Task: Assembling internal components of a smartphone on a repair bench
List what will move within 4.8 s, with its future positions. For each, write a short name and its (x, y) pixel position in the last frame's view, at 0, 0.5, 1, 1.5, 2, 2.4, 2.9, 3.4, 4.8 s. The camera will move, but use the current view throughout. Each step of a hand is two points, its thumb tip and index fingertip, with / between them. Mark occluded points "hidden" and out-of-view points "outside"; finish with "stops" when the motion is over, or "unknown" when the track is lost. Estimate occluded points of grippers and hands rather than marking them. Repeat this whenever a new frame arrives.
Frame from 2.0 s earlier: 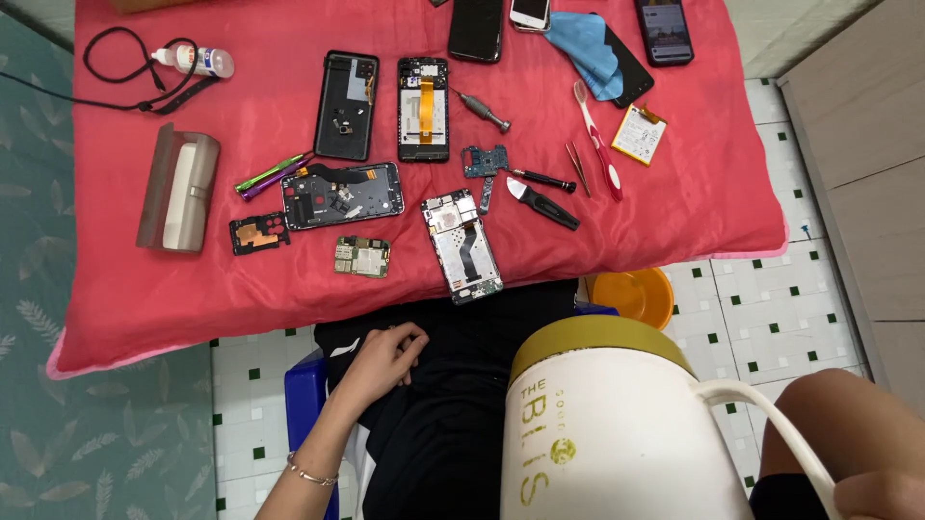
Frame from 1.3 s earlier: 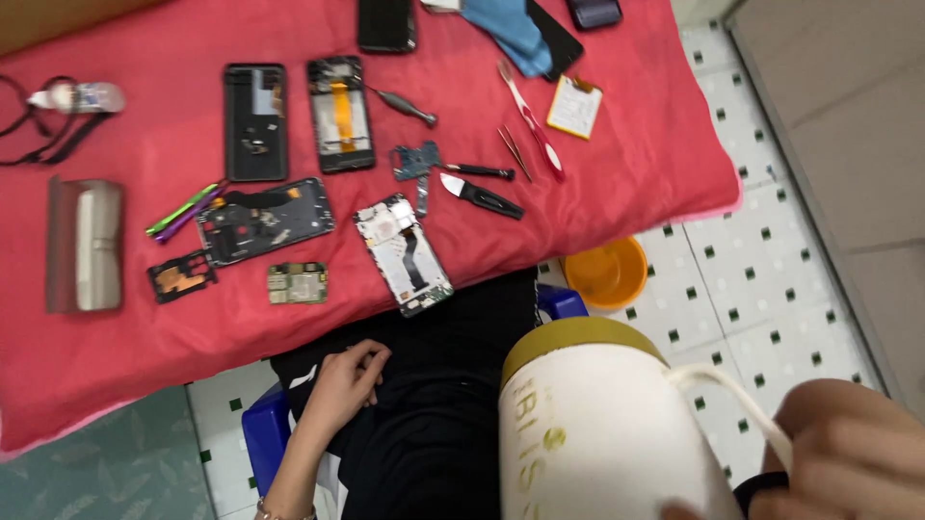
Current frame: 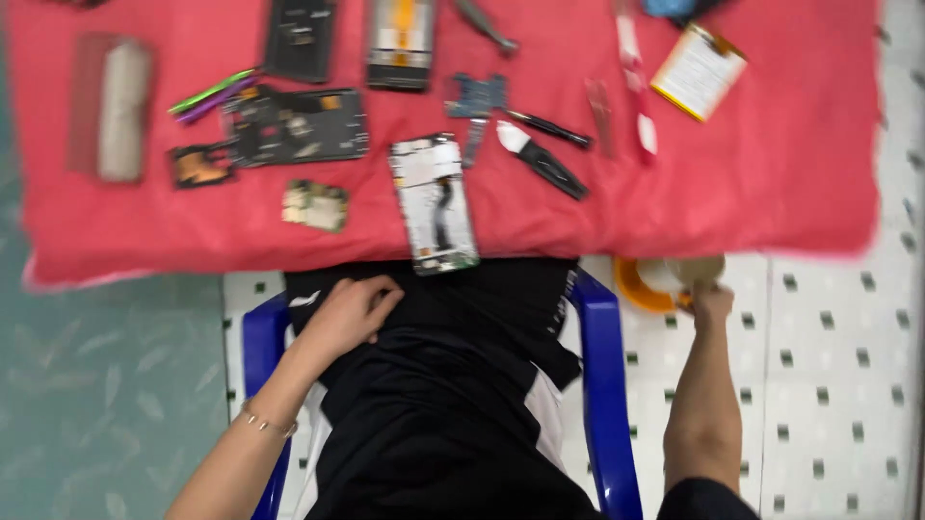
blue phone motherboard: (476, 97) (476, 97) (476, 97) (476, 97) (476, 97) (476, 97) (470, 98) (476, 123) (438, 125)
green shielded circuit board: (315, 205) (315, 205) (315, 205) (314, 207) (326, 184) (320, 176) (317, 176) (317, 176) hidden
square silver-rimmed camera module: (302, 37) (302, 37) (302, 37) (302, 37) (302, 37) (302, 37) (302, 37) (302, 43) (361, 88)
left hand: (397, 294)/(399, 294) (388, 313)/(391, 307) (268, 254)/(272, 244) (284, 216)/(270, 166) (307, 185)/(283, 139) (304, 174)/(278, 130) (250, 74)/(243, 53) (282, 33)/(282, 17) (320, 70)/(319, 45)
right hand: (695, 283)/(694, 283) (716, 286)/(744, 296) (845, 307)/(855, 287) (509, 204)/(499, 193) (425, 175)/(423, 149) (446, 143)/(444, 127) (435, 115)/(451, 46) (452, 122)/(460, 68) (432, 84)/(388, 94)

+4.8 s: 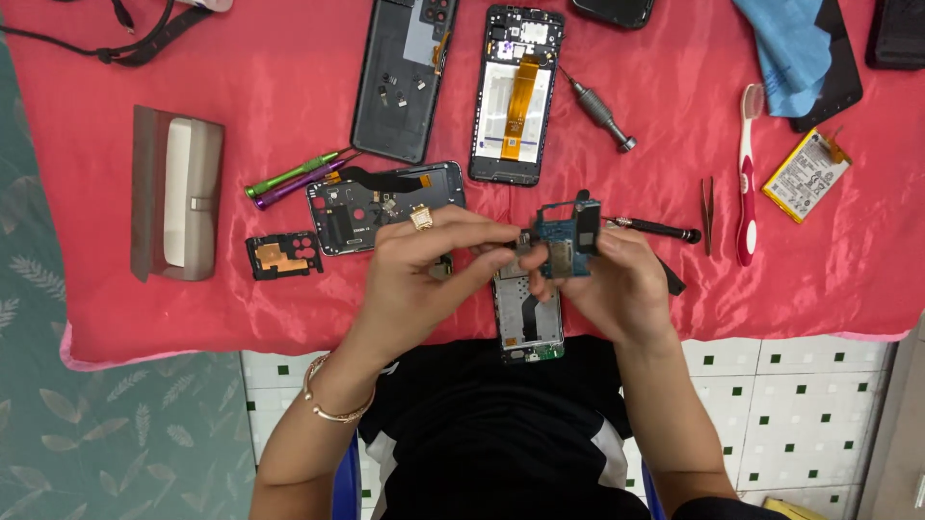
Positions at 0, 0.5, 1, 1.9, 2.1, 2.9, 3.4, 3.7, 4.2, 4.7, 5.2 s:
blue phone motherboard: (565, 238) (555, 237) (550, 246) (559, 259) (561, 261) (560, 273) (560, 271) (554, 270) (557, 252) (562, 228) (572, 226)
square silver-rimmed camera module: (523, 238) (515, 245) (519, 245) (531, 257) hidden hidden hidden hidden hidden hidden hidden
left hand: (511, 253)/(518, 234) (517, 258)/(523, 234) (518, 253)/(531, 240) (534, 260)/(548, 254) (538, 262)/(551, 258) (534, 272)/(542, 255) (525, 282)/(531, 267) (531, 283)/(529, 263) (490, 234)/(497, 216) (387, 77)/(386, 54) (388, 83)/(382, 80)
right hand: (604, 242)/(542, 236) (561, 252)/(534, 223) (545, 258)/(525, 231) (536, 266)/(533, 246) (537, 266)/(535, 254) (538, 276)/(537, 280) (532, 278)/(532, 288) (533, 274)/(534, 287) (544, 253)/(547, 263) (559, 229)/(556, 228) (573, 228)/(567, 230)

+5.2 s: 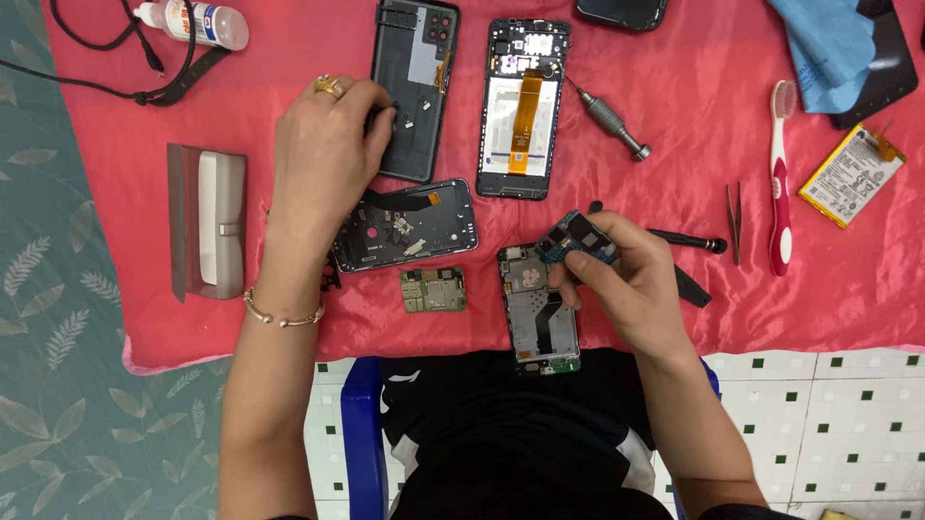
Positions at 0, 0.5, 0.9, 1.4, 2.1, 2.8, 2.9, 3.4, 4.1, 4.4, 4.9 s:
blue phone motherboard: (578, 241) (551, 266) (534, 284) (532, 292) (554, 298) (560, 307) (561, 308) (569, 308) (560, 308) (565, 308) (568, 317)
left hand: (387, 109)/(381, 106) (476, 264)/(471, 253) (489, 309)/(494, 299) (485, 311)/(494, 305) (509, 330)/(512, 293) (511, 327)/(516, 301) (509, 330)/(516, 302) (505, 332)/(517, 318) (506, 344)/(514, 325) (502, 343)/(518, 326) (508, 352)/(519, 322)
right hand: (570, 250)/(565, 251) (544, 275)/(540, 276) (521, 297)/(517, 296) (508, 309)/(512, 301) (520, 312)/(534, 301) (522, 319)/(533, 311) (525, 319)/(536, 310) (531, 318)/(544, 316) (542, 317)/(550, 334) (530, 325)/(543, 325) (526, 326)/(542, 328)

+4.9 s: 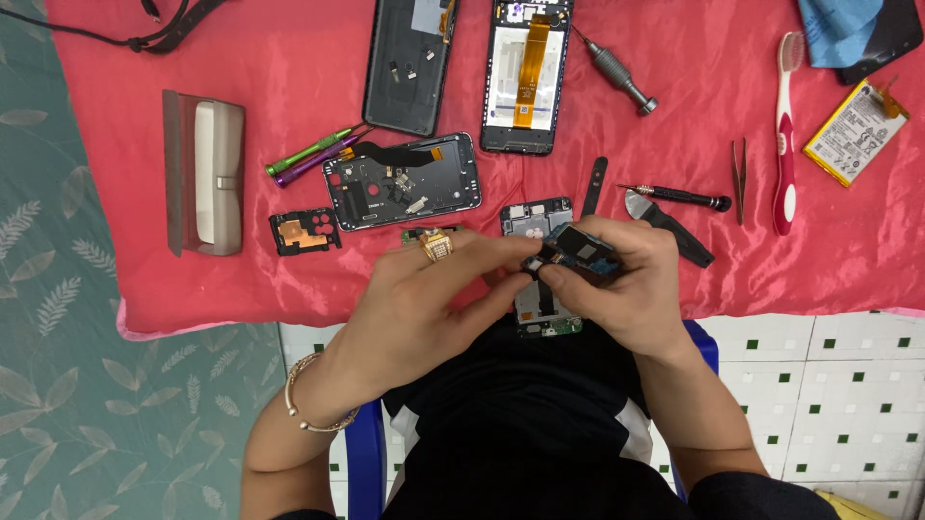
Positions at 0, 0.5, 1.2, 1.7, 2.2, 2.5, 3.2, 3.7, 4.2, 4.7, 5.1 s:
blue phone motherboard: (581, 254) (576, 261) (541, 256) (528, 258) (421, 232) (356, 221) (302, 222) (321, 230) (343, 240) (351, 240) (353, 241)
square silver-rimmed camera module: hidden hidden hidden hidden hidden hidden (282, 205) (306, 208) (336, 216) (346, 216) (347, 217)
left hand: (522, 282)/(535, 245) (522, 284)/(531, 249) (526, 274)/(531, 229) (499, 275)/(496, 228) (438, 260)/(424, 196) (385, 247)/(357, 189) (277, 242)/(307, 196) (296, 245)/(324, 190) (314, 242)/(343, 195) (324, 242)/(358, 197) (324, 242)/(359, 199)
right hand: (538, 264)/(554, 267) (536, 270)/(551, 263) (536, 270)/(546, 286) (511, 278)/(510, 267) (446, 224)/(418, 218) (383, 215)/(356, 208) (399, 83)/(389, 59) (398, 82)/(401, 66) (403, 79)/(397, 67) (400, 84)/(393, 70) (398, 91)/(395, 73)

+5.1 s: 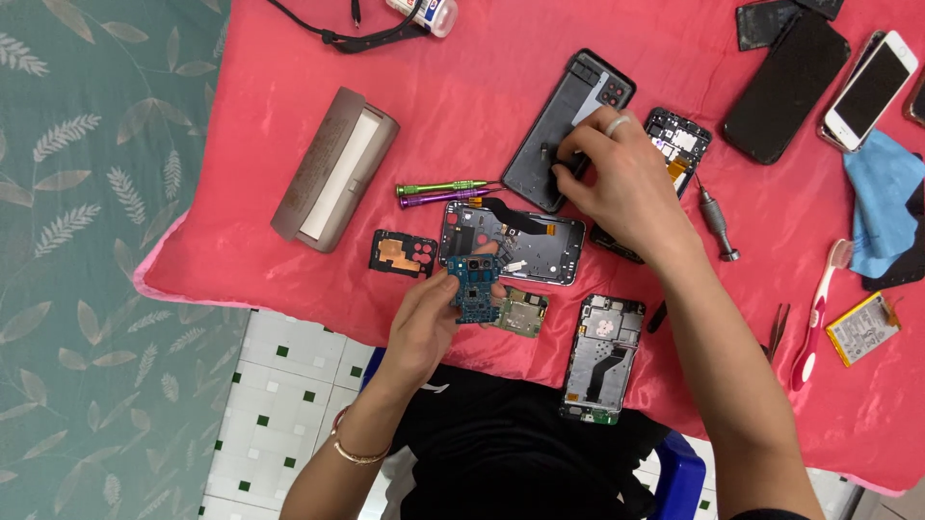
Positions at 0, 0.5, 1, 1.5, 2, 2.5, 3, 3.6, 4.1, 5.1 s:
blue phone motherboard: (474, 287) (485, 278) (490, 270) (488, 268) (491, 277) (568, 314) (596, 340) (613, 347) (616, 351) (603, 342)
square silver-rimmed camera module: (477, 264) (488, 254) (494, 245) (493, 243) (497, 252) (579, 300) (603, 318) (635, 342) (632, 342) (625, 342)
tiny black camera module: (562, 161) (562, 161) (562, 161) (571, 169) (581, 184) (654, 338) (670, 372) (691, 386) (688, 394) (671, 381)
left hand: (453, 281)/(487, 251) (470, 268)/(497, 242) (491, 264)/(514, 245) (489, 262)/(513, 246) (497, 275)/(518, 252) (572, 330)/(580, 331) (609, 373)/(608, 330) (609, 357)/(623, 329) (627, 383)/(627, 336) (611, 361)/(616, 331)
right hand: (560, 174)/(565, 161) (574, 176)/(572, 158) (586, 171)/(583, 154) (571, 179)/(579, 167) (583, 193)/(582, 188) (620, 330)/(623, 332) (627, 349)/(625, 344) (643, 358)/(637, 350) (636, 367)/(635, 364) (636, 358)/(636, 357)

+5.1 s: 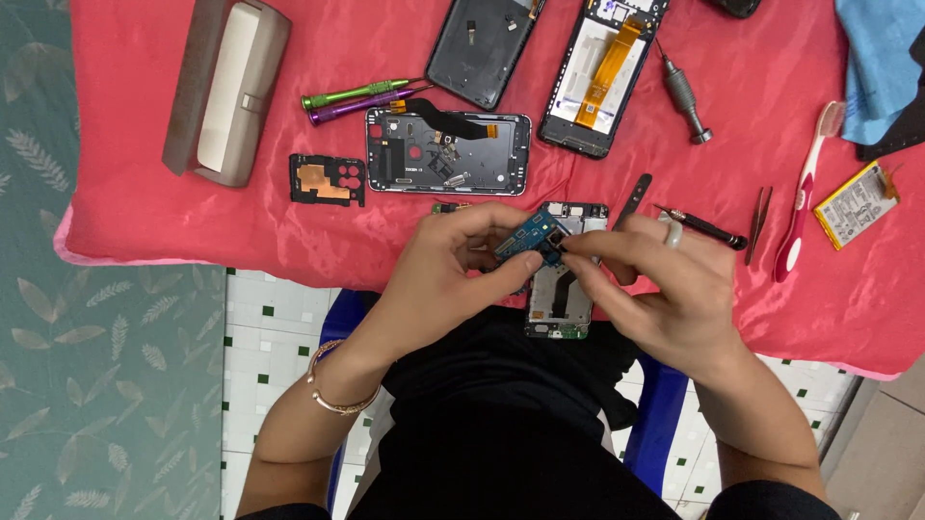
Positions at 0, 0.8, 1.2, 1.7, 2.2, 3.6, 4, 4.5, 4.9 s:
blue phone motherboard: (532, 240) (529, 252) (529, 255) (521, 253) (474, 236) (477, 175) (502, 185) (508, 188) (510, 195)
square silver-rimmed camera module: (556, 237) hidden hidden (551, 251) hidden (495, 162) (519, 166) (527, 169) (529, 178)
left hand: (541, 260)/(547, 226) (538, 270)/(559, 223) (539, 272)/(560, 227) (531, 261)/(546, 238) (481, 248)/(498, 222) (480, 201)/(468, 155) (510, 209)/(493, 152) (516, 212)/(503, 157) (522, 213)/(510, 164)
right hand: (569, 253)/(565, 250) (553, 264)/(563, 254) (551, 270)/(562, 260) (576, 262)/(584, 249) (594, 70)/(592, 59) (521, 177)/(521, 158) (538, 182)/(531, 180) (538, 177)/(535, 183) (550, 198)/(541, 199)

